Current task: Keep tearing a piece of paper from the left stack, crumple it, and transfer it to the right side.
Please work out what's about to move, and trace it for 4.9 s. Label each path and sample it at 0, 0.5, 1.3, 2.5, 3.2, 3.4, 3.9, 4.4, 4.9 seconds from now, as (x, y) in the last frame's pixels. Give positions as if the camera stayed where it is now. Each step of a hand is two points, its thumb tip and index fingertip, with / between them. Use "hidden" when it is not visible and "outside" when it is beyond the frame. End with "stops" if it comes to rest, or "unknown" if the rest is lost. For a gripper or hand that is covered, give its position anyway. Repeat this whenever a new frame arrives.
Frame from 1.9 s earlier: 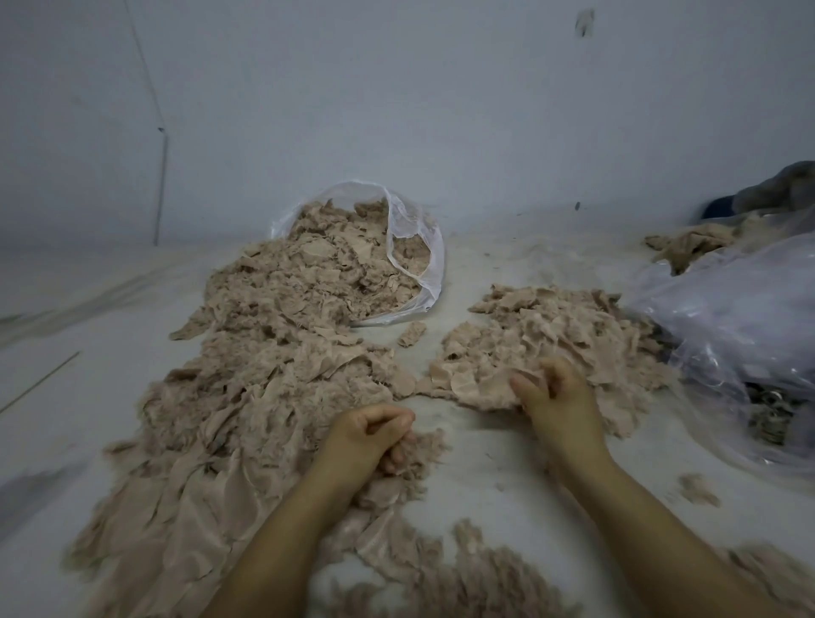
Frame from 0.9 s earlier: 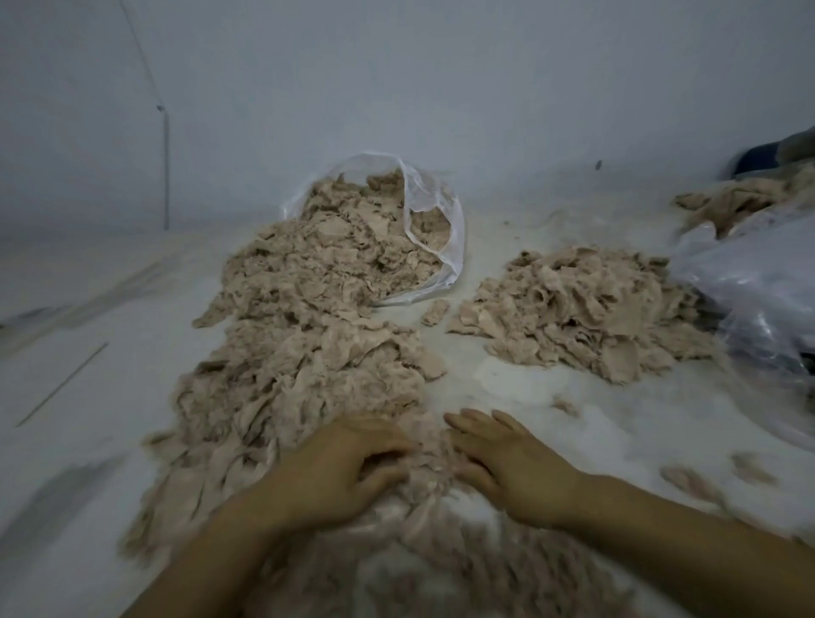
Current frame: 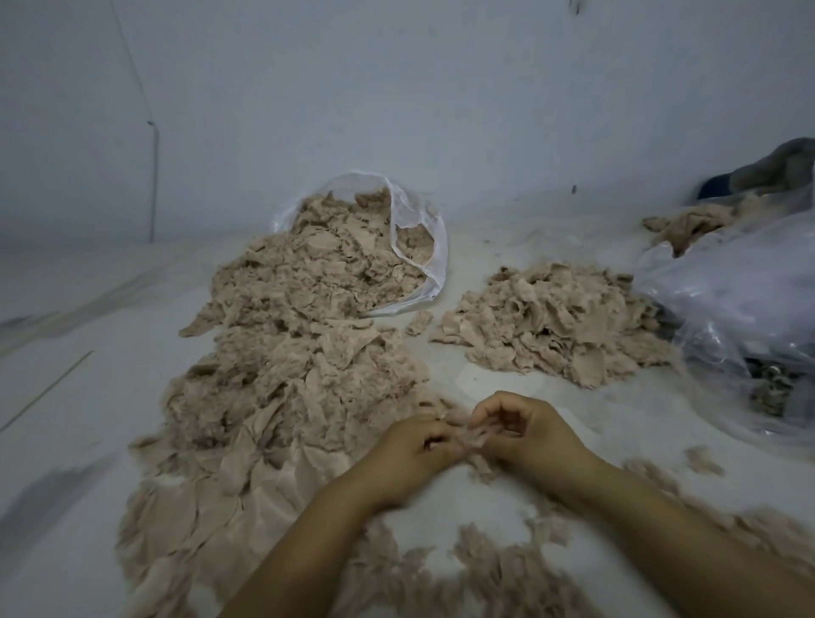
strip of joined beige scraps: (223, 522) (223, 522) (223, 522) (223, 522) (223, 522) (223, 522) (223, 522) (223, 522) (287, 502)
small beige scrap: (469, 442) (470, 438) (468, 430) (481, 431) (473, 423) (480, 436) (512, 404) (504, 371) (504, 371)
left hand: (469, 440)/(479, 442) (479, 436)/(476, 431) (461, 410)/(465, 429) (470, 400)/(468, 441) (472, 390)/(464, 425) (475, 402)/(469, 430) (423, 382)/(425, 414) (433, 444)/(435, 432) (419, 384)/(432, 384)
right hand: (476, 448)/(471, 432) (482, 415)/(489, 428) (468, 427)/(482, 401) (458, 436)/(474, 427) (495, 420)/(502, 420) (465, 439)/(489, 428) (508, 394)/(523, 406) (440, 450)/(460, 460) (462, 434)/(470, 447)

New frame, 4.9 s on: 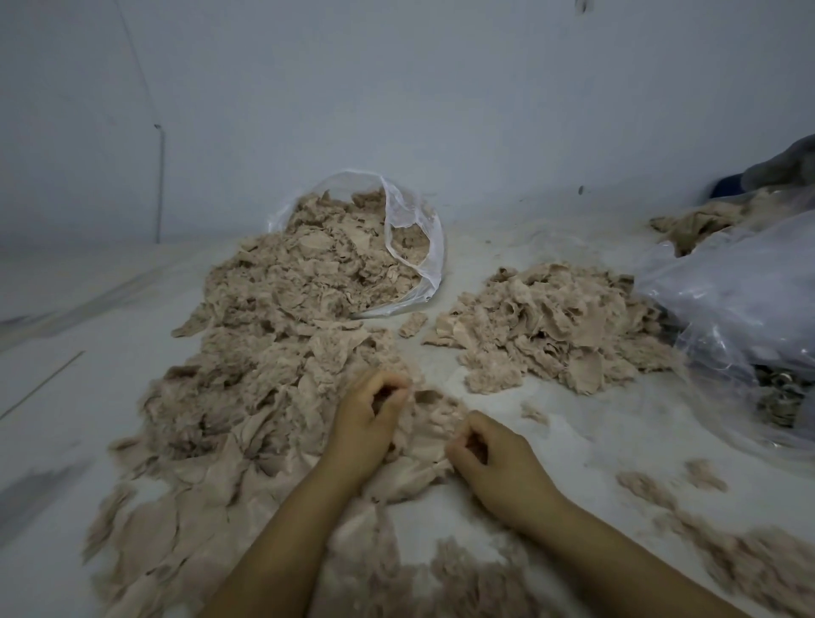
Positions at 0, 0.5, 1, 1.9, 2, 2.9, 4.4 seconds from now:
strip of joined beige scraps: (248, 510) (353, 503) (375, 516) stops
small beige scrap: hidden hidden (458, 438) (447, 437) (426, 416) (491, 374) (491, 374)
left hand: (402, 387)/(415, 387) (401, 385)/(408, 398) (447, 443)/(437, 456) (434, 405)/(438, 424) (413, 390)/(420, 412) (407, 445)/(428, 435) (419, 398)/(418, 408)
right hand: (445, 440)/(453, 454) (448, 444)/(467, 427) (477, 422)/(480, 413) (495, 398)/(495, 406) (508, 392)/(512, 407) (431, 447)/(441, 440) (482, 397)/(503, 440)

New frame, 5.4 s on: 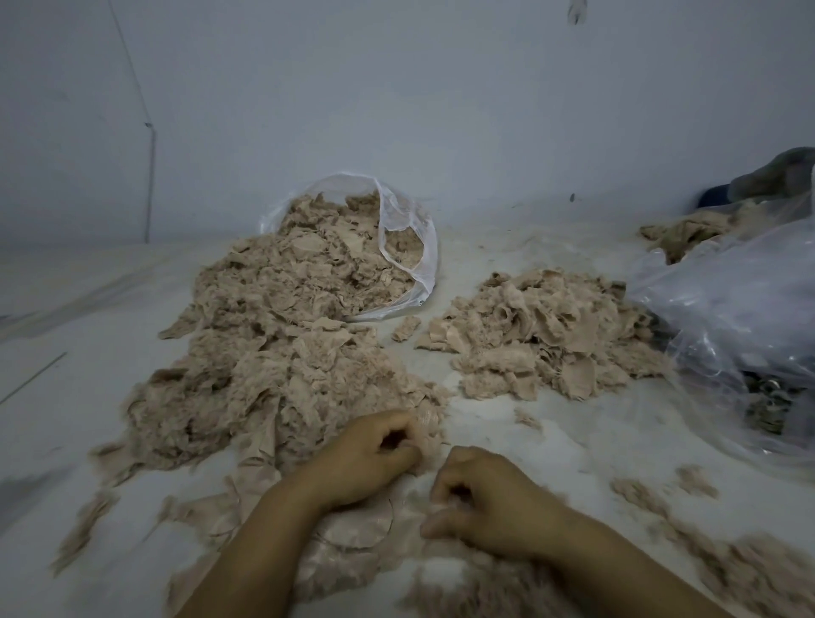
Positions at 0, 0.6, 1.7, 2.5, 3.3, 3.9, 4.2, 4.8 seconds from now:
strip of joined beige scraps: (357, 529) (351, 525) (349, 540) (381, 524) (394, 532) (393, 510) (398, 503) (382, 532)
frayed beige scrap: (420, 525) (467, 462) (455, 452) (509, 366) stops
small beige scrap: hidden hidden hidden hidden hidden hidden (430, 535) (481, 425)
left hand: (418, 444)/(429, 449) (428, 432)/(423, 448) (436, 421)/(432, 442) (437, 435)/(439, 435) (454, 476)/(435, 495) (434, 422)/(428, 454) (427, 411)/(416, 442) (454, 474)/(451, 480)
right hand: (413, 528)/(429, 507) (462, 425)/(471, 445) (467, 420)/(474, 439) (441, 446)/(450, 446) (457, 422)/(477, 441) (488, 498)/(479, 499) (451, 510)/(483, 510) (495, 396)/(500, 411)

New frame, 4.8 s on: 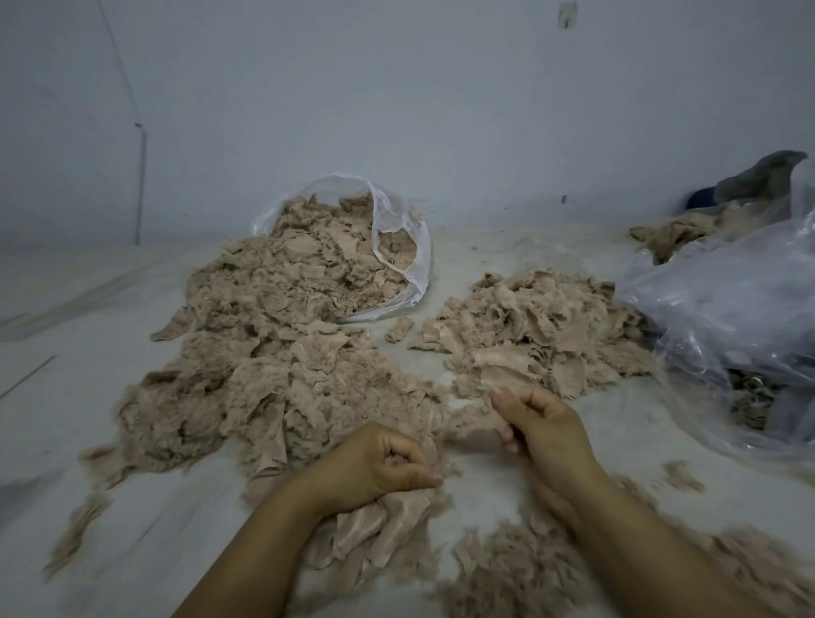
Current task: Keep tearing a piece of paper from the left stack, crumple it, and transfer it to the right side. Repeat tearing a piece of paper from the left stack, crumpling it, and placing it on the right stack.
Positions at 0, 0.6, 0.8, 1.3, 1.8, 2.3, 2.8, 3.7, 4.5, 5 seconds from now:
strip of joined beige scraps: (376, 529) (394, 503) (408, 517) (383, 498) (381, 498) (379, 501) (378, 503) (384, 495) (362, 509) (364, 504)
small beige scrap: (474, 423) (504, 378) (504, 378) (504, 378) (504, 378) (504, 378) hidden hidden hidden hidden
smooth beige scrap: hidden hidden (465, 500) (460, 450) (419, 425) (433, 436) (463, 412) (558, 382) stops
frayed beige scrap: hidden hidden hidden hidden hidden hidden hidden hidden (432, 457) (412, 452)
left hand: (446, 472)/(444, 478) (425, 407)/(434, 430) (448, 451)/(446, 467) (418, 428)/(411, 444) (423, 430)/(428, 444) (430, 412)/(444, 414) (441, 428)/(444, 434) (424, 418)/(419, 440) (428, 420)/(426, 443) (424, 409)/(426, 430)
right hand: (487, 395)/(492, 409) (425, 452)/(441, 460) (432, 435)/(443, 448) (468, 412)/(472, 423) (483, 401)/(485, 439) (444, 417)/(443, 432) (464, 409)/(473, 416) (429, 447)/(425, 416) (443, 430)/(455, 453) (441, 468)/(459, 463)

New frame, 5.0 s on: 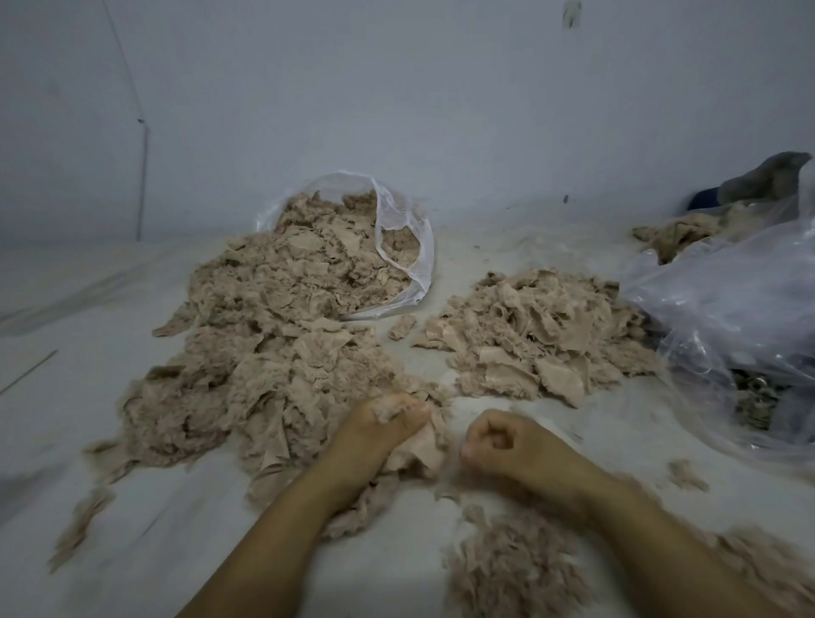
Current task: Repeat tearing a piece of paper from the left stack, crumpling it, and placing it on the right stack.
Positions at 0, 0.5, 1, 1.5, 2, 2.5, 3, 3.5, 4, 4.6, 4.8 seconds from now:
strip of joined beige scraps: (369, 499) (388, 479) (409, 491) (411, 474) (420, 476) (438, 479) (433, 503) (422, 504) (416, 518) stops
frayed beige scrap: (418, 449) (512, 379) (507, 378) (507, 378) (507, 378) (507, 378) (507, 378) (507, 378) hidden hidden hidden
left hand: (429, 406)/(431, 427) (422, 401)/(424, 449) (437, 397)/(445, 408) (411, 399)/(409, 405) (423, 399)/(436, 418) (436, 398)/(439, 432) (448, 407)/(434, 450) (434, 394)/(445, 427) (470, 455)/(457, 448) (460, 443)/(454, 431) (461, 445)/(461, 417)
right hand: (447, 464)/(464, 460) (519, 375)/(503, 371) (422, 478)/(433, 457) (452, 439)/(455, 461) (448, 443)/(458, 438) (465, 413)/(475, 443) (438, 427)/(449, 455) (477, 408)/(486, 407) (469, 413)/(470, 416) (479, 413)/(465, 410) (499, 411)/(476, 411)

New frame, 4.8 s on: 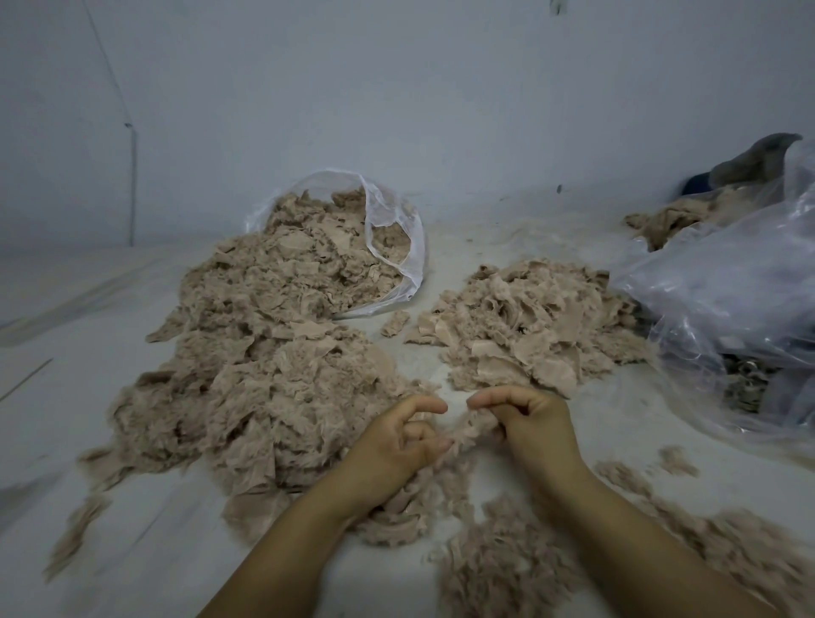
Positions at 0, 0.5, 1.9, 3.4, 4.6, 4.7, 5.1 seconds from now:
strip of joined beige scraps: (405, 512) (404, 467) (394, 469) (407, 472) (419, 508) stops
small beige scrap: (469, 431) (498, 366) hidden hidden hidden hidden hidden
frayed beige scrap: hidden hidden hidden (426, 445) (435, 449) (440, 460) (447, 447)
left hand: (452, 439)/(451, 411) (419, 415)/(421, 414) (412, 404)/(424, 416) (419, 400)/(427, 408) (425, 398)/(434, 437) (434, 406)/(435, 451) (442, 416)/(424, 452)
right hand: (490, 404)/(466, 405) (496, 372)/(528, 340) (484, 384)/(482, 410) (424, 474)/(426, 441) (437, 423)/(441, 439) (428, 432)/(431, 443) (449, 413)/(455, 430)

